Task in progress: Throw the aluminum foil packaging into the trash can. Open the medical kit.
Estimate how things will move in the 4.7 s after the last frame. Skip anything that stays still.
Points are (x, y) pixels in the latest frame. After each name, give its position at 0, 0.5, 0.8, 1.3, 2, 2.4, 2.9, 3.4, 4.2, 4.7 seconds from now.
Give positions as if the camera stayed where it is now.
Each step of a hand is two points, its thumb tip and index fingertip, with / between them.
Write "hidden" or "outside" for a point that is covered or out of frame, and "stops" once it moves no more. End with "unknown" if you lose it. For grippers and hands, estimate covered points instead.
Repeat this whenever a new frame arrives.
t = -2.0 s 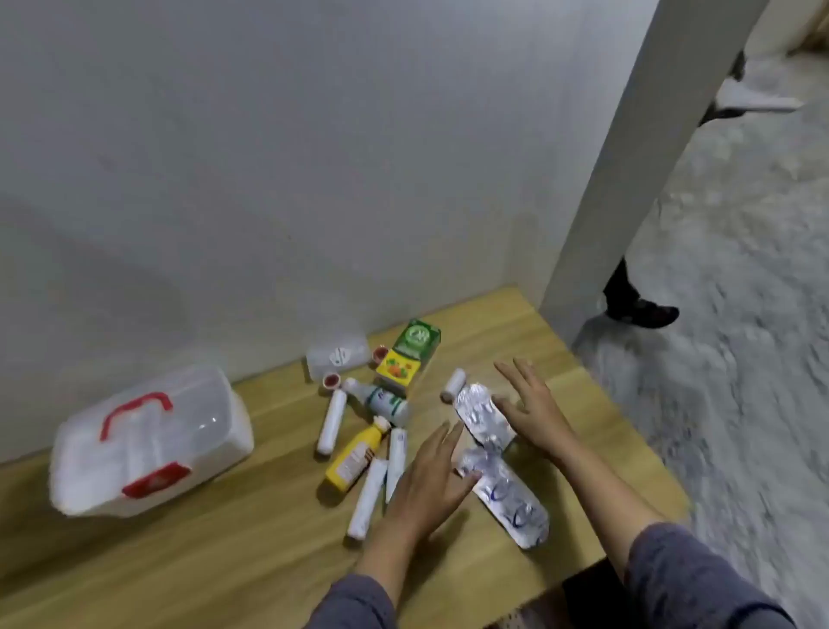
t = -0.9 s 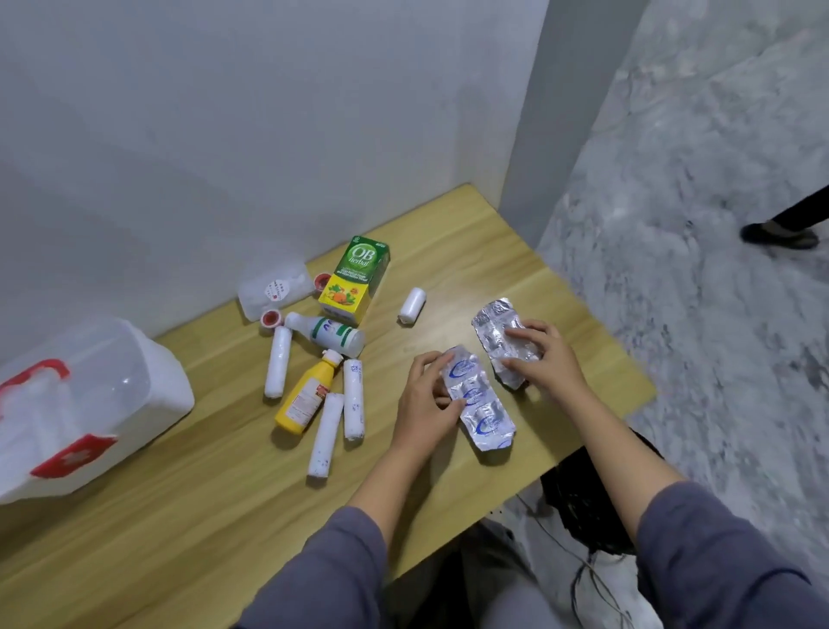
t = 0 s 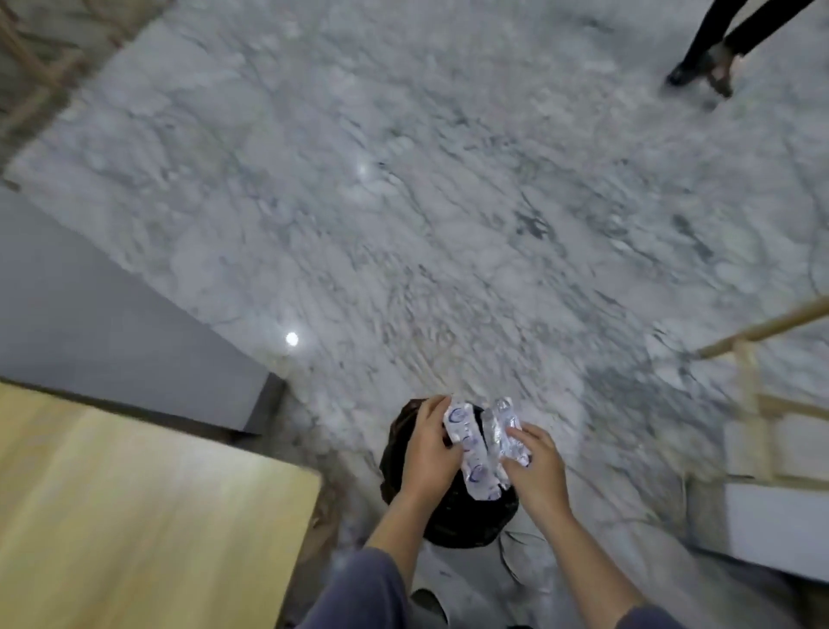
foil blister pack with blue print: (470, 450) (442, 456) (455, 461) hidden hidden hidden hidden hidden hidden hidden
plain silver foil blister pack: (505, 440) (461, 451) hidden hidden hidden hidden hidden hidden hidden hidden
left hand: (461, 439)/(459, 401) (439, 460)/(428, 430) (453, 432)/(433, 398) (326, 362)/(280, 279) unknown
right hand: (507, 461)/(506, 432) (469, 472)/(474, 445) (488, 453)/(500, 422) (422, 354)/(446, 277) unknown

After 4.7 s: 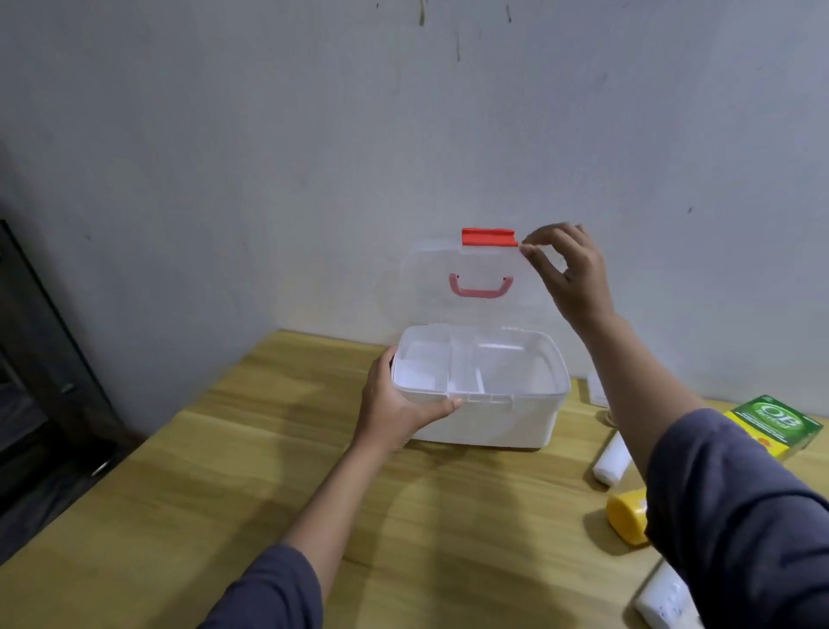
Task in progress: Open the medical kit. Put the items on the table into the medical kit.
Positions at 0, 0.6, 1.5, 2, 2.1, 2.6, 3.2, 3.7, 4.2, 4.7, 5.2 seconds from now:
white medical kit with clear lid and red latch: (478, 357) (491, 376) (497, 386) stops
green and yellow medicine box: (772, 429) (772, 429) (761, 419) (767, 380) (726, 355) (579, 375) (518, 390) (524, 402) stops
small clear plastic case: (596, 389) (596, 389) (596, 389) (596, 389) (596, 389) (596, 389) (596, 389) (596, 389) (596, 389) (633, 395) (608, 336)
left hand: (463, 402)/(415, 346) (471, 428)/(418, 361) (485, 422)/(431, 352) (481, 416)/(429, 345) (485, 424)/(435, 350) (487, 420)/(430, 350) (483, 425)/(432, 354) stops
right hand: (527, 246)/(526, 249) (569, 302)/(573, 283) (703, 414)/(780, 417) (731, 389)/(765, 401) (704, 374)/(745, 354) (596, 366)/(595, 327) (524, 404)/(516, 366) (551, 361)/(549, 343) (657, 415)/(660, 382) (658, 415)/(665, 387) (626, 367)/(633, 330)

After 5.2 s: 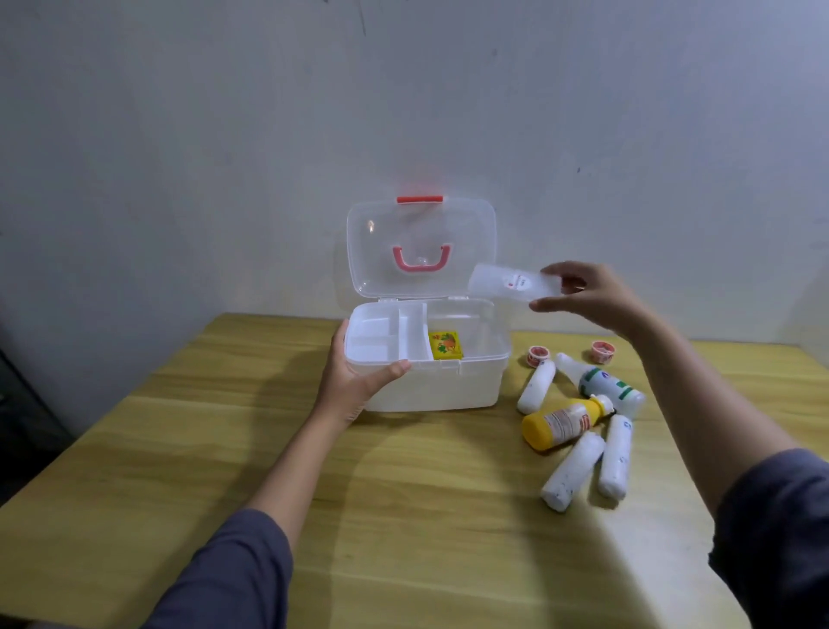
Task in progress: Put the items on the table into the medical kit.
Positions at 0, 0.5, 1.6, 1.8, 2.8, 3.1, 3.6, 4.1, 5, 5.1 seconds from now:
small clear plastic case: (514, 283) (446, 326) (440, 338) (440, 338) hidden hidden hidden hidden hidden hidden
white bottle with green label: (602, 385) (602, 385) (602, 385) (589, 375) (449, 330) (442, 340) (449, 345) stops
yellow bottle with white cap: (565, 423) (565, 423) (565, 423) (565, 423) (565, 423) (565, 423) (565, 423) (558, 417) (488, 335) (492, 336)
left hand: (410, 367)/(364, 313) (410, 367)/(365, 315) (411, 366)/(368, 314) (412, 367)/(368, 316) (410, 368)/(371, 319) (411, 368)/(373, 319) stops
right hand: (531, 308)/(539, 277) (454, 350)/(460, 310) (556, 340)/(562, 323) (571, 388)/(583, 365) (432, 344)/(449, 318) (428, 342)/(440, 334) (534, 352)/(533, 334) (560, 436)/(549, 401) (490, 344)/(487, 315) (487, 351)/(482, 325)

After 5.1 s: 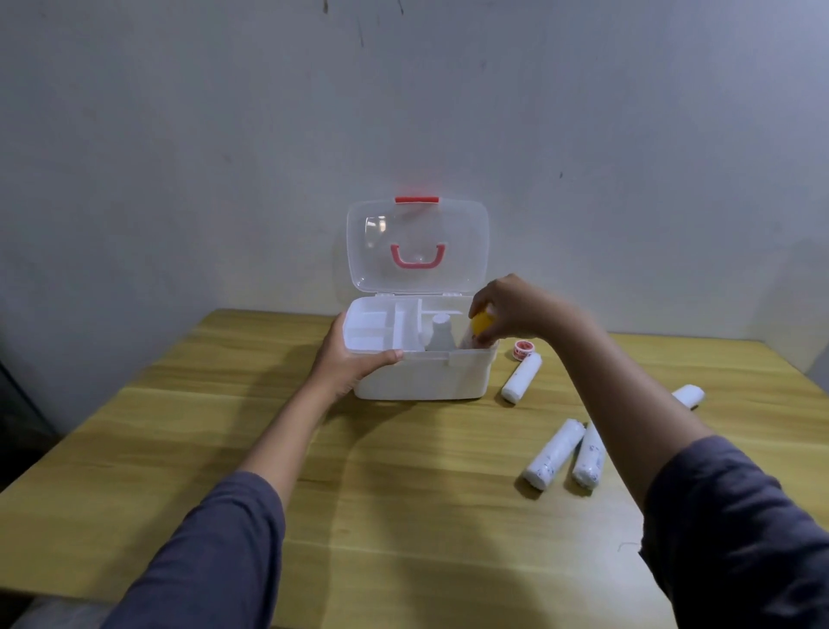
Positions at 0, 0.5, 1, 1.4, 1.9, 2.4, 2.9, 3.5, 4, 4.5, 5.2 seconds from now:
yellow bottle with white cap: (481, 328) (462, 336) (470, 339) stops
pair of wrapped white gauze rolls: (573, 454) (573, 454) (573, 454) (556, 419) (572, 311) (499, 284) (496, 295) (477, 327) stops
long white gauze roll: (521, 377) (521, 377) (521, 377) (521, 377) (521, 377) (521, 377) (521, 377) (521, 377) (521, 377) (506, 367) (394, 290)
right hand: (475, 342)/(470, 318) (456, 340)/(454, 321) (524, 399)/(595, 374) (540, 425)/(564, 405) (547, 315)/(554, 309) (479, 283)/(488, 266) (470, 309)/(480, 292) (540, 314)/(537, 308) (621, 377)/(653, 375) (505, 377)/(513, 365) (398, 302)/(399, 284)

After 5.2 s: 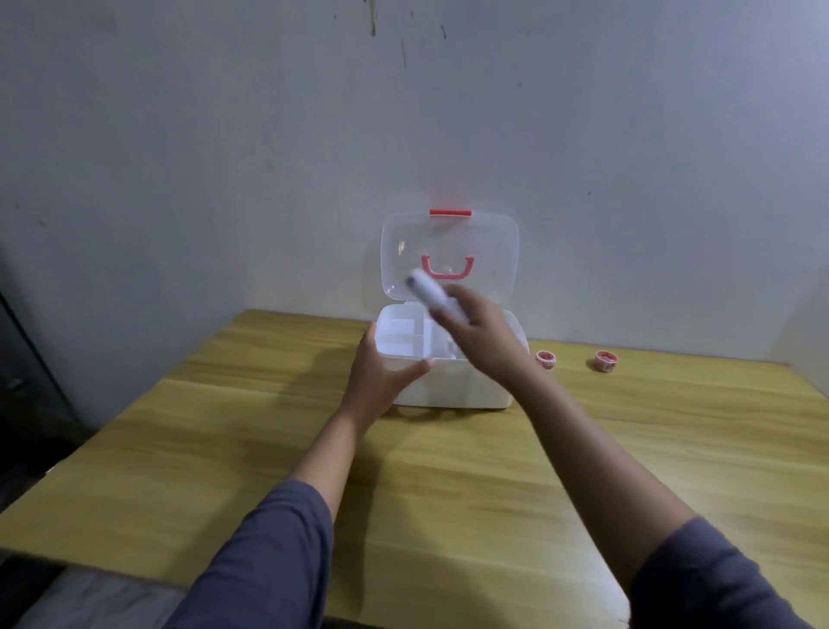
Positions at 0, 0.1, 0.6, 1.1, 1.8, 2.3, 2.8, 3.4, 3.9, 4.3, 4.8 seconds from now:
long white gauze roll: (434, 296) (400, 314) (423, 308) (416, 299) (431, 330) (435, 337) stops
short white gauze roll: hidden hidden (415, 336) (402, 346) stops
red and white tape roll: (545, 359) (545, 359) (545, 359) (545, 359) (545, 359) (545, 359) (545, 359) (534, 366) (539, 293) (407, 305) (395, 315)
red and white tape roll: (605, 361) (605, 361) (605, 361) (605, 361) (605, 361) (605, 361) (605, 361) (576, 329) (548, 299) (509, 305) (460, 311)
left hand: (441, 357)/(400, 323) (436, 360)/(405, 326) (432, 364)/(399, 331) (434, 362)/(394, 328) (436, 363)/(402, 326) (433, 364)/(392, 325) (434, 364)/(385, 325) (435, 363)/(383, 324) (436, 362)/(385, 325) (430, 361)/(378, 323) (434, 361)/(388, 322)
right hand: (433, 308)/(433, 291) (400, 322)/(396, 312) (426, 321)/(429, 306) (417, 309)/(419, 287) (437, 335)/(425, 323) (460, 315)/(446, 306) (570, 365)/(599, 348) (521, 370)/(522, 361) (523, 302)/(526, 295) (395, 317)/(399, 306) (386, 313)/(410, 316)

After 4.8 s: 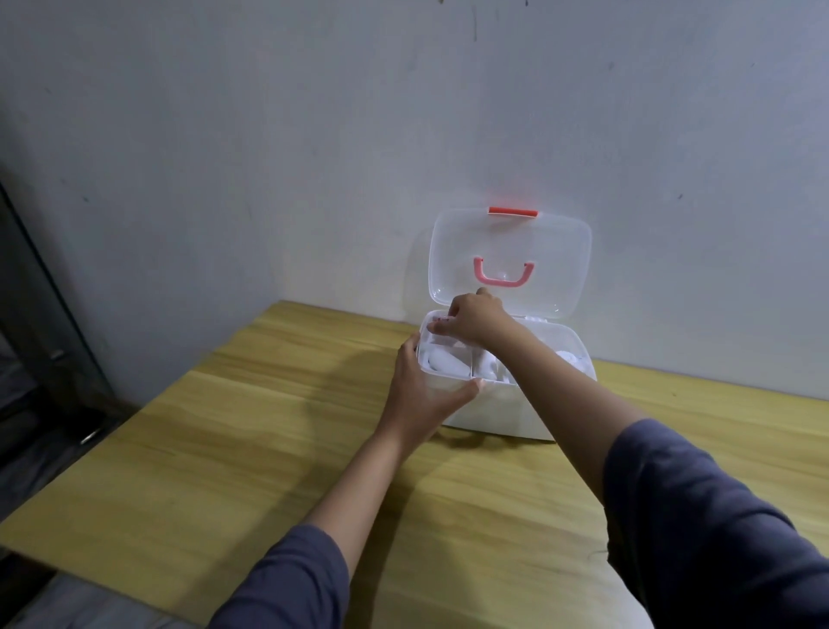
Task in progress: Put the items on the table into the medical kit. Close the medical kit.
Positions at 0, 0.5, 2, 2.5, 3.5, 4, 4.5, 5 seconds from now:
red and white tape roll: (516, 326) (461, 329) (459, 337) stops
left hand: (486, 384)/(433, 331) (480, 382)/(430, 332) (482, 381)/(426, 333) (485, 385)/(428, 333) (484, 386)/(444, 336) (481, 374)/(440, 325) (459, 356)/(433, 329) (459, 358)/(433, 329)
right hand: (431, 321)/(456, 325) (452, 329)/(456, 314) (451, 329)/(457, 320) (573, 215)/(570, 210) (578, 389)/(584, 367) (566, 367)/(566, 349) (530, 371)/(536, 341) (517, 396)/(534, 343)

